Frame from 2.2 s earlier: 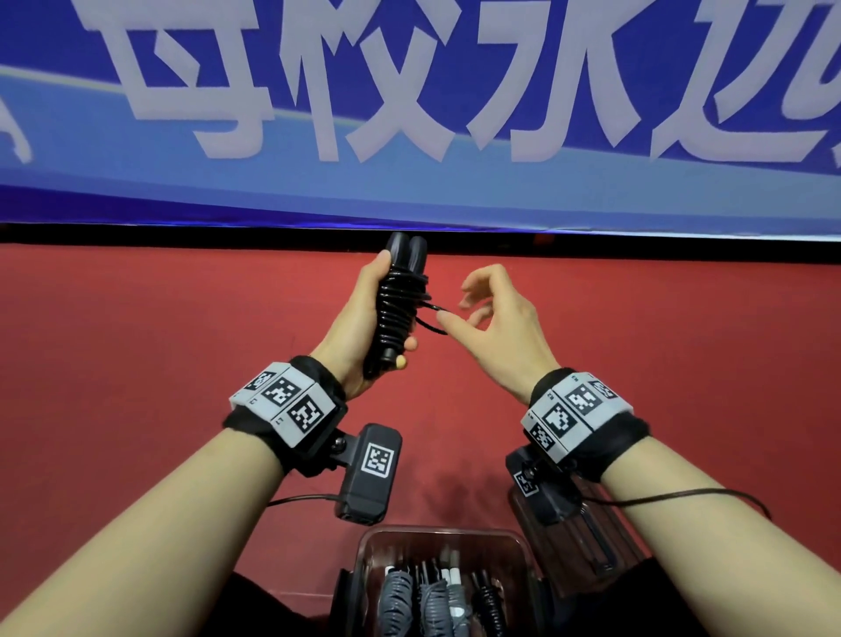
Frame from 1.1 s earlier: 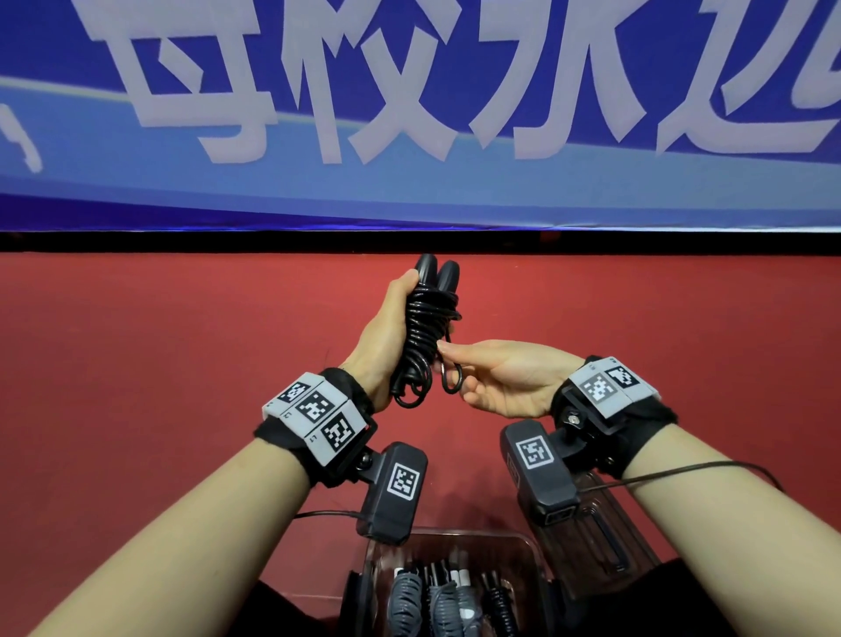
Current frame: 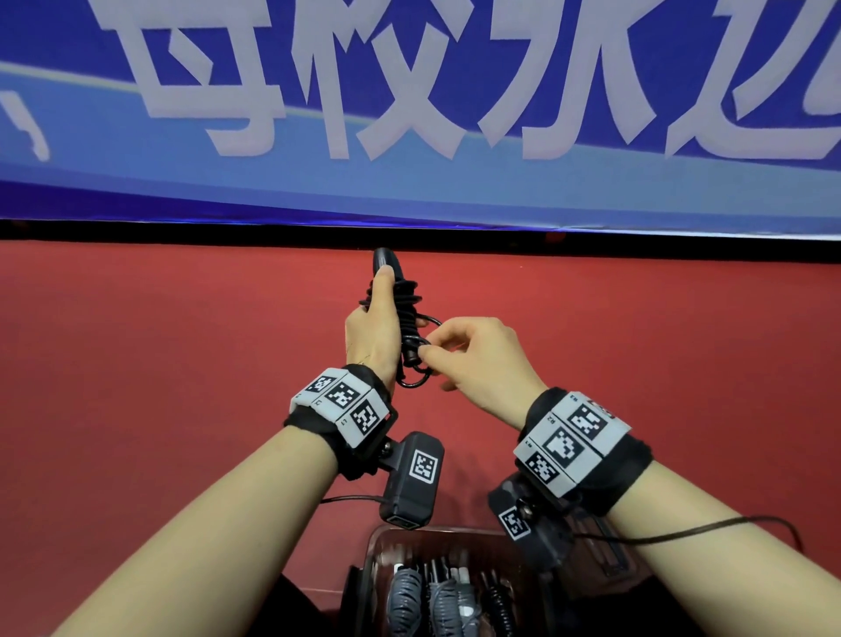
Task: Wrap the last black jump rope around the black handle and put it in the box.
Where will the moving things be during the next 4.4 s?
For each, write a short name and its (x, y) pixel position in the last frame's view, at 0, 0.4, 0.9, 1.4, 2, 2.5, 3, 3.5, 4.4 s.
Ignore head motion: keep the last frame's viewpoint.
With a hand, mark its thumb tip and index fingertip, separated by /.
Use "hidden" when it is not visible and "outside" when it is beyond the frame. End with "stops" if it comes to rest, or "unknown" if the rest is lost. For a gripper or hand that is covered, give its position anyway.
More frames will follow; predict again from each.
black jump rope: (401, 313) (405, 316) (403, 321) (403, 317) (388, 313) (369, 294) (385, 298) (395, 309) (399, 312)
left hand: (389, 266)/(419, 295) (387, 269)/(411, 306) (383, 269)/(409, 304) (378, 271)/(412, 303) (353, 267)/(380, 302) (335, 257)/(362, 279) (355, 258)/(377, 282) (367, 266)/(409, 293) (388, 276)/(385, 293)
right hand: (421, 349)/(422, 354) (434, 351)/(434, 329) (432, 351)/(420, 326) (442, 339)/(436, 338) (433, 328)/(436, 349) (425, 366)/(400, 317) (428, 328)/(407, 331) (432, 324)/(434, 325) (435, 325)/(422, 339)

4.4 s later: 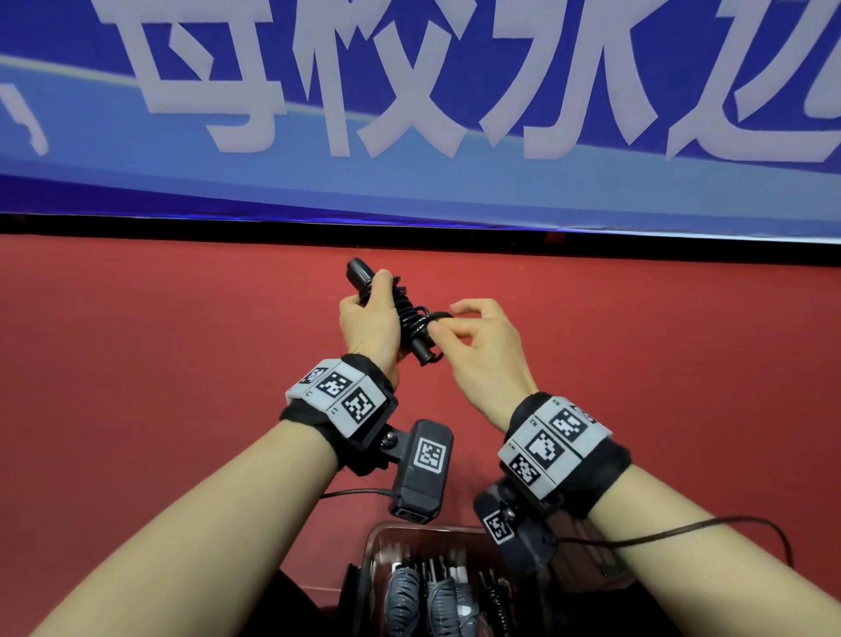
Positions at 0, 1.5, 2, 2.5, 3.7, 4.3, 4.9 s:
black jump rope: (401, 310) (416, 290) (418, 304) (424, 298) (415, 321) (413, 300) (404, 307)
left hand: (390, 274)/(386, 292) (445, 294)/(433, 295) (438, 315)/(420, 290) (453, 310)/(422, 275) (447, 325)/(440, 342) (452, 307)/(429, 310) (428, 315)/(416, 323)
right hand: (437, 323)/(424, 338) (455, 299)/(457, 307) (448, 327)/(448, 335) (447, 336)/(439, 343) (434, 350)/(425, 369) (435, 336)/(429, 353) (409, 374)/(413, 366)

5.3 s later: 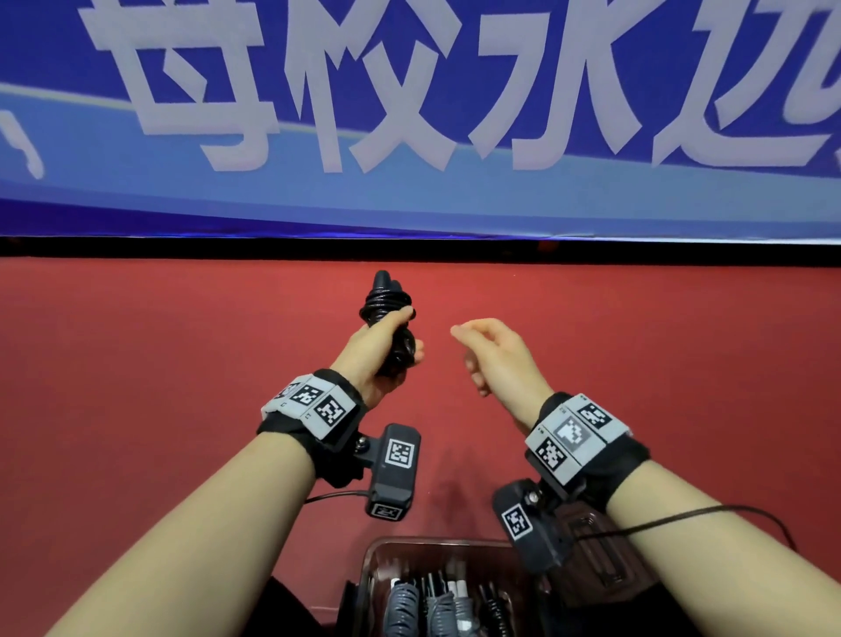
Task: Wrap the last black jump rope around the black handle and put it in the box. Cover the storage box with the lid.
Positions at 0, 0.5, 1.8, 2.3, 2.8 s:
black jump rope: (389, 319) (433, 332) (477, 592) (479, 615) hidden
left hand: (410, 305)/(411, 318) (442, 313)/(469, 335) (401, 508)/(397, 513) (405, 513)/(402, 519) (406, 517)/(404, 520)
right hand: (455, 327)/(454, 332) (456, 311)/(439, 338) (458, 608)/(488, 621) (478, 629)/(490, 615) (516, 545)/(511, 555)

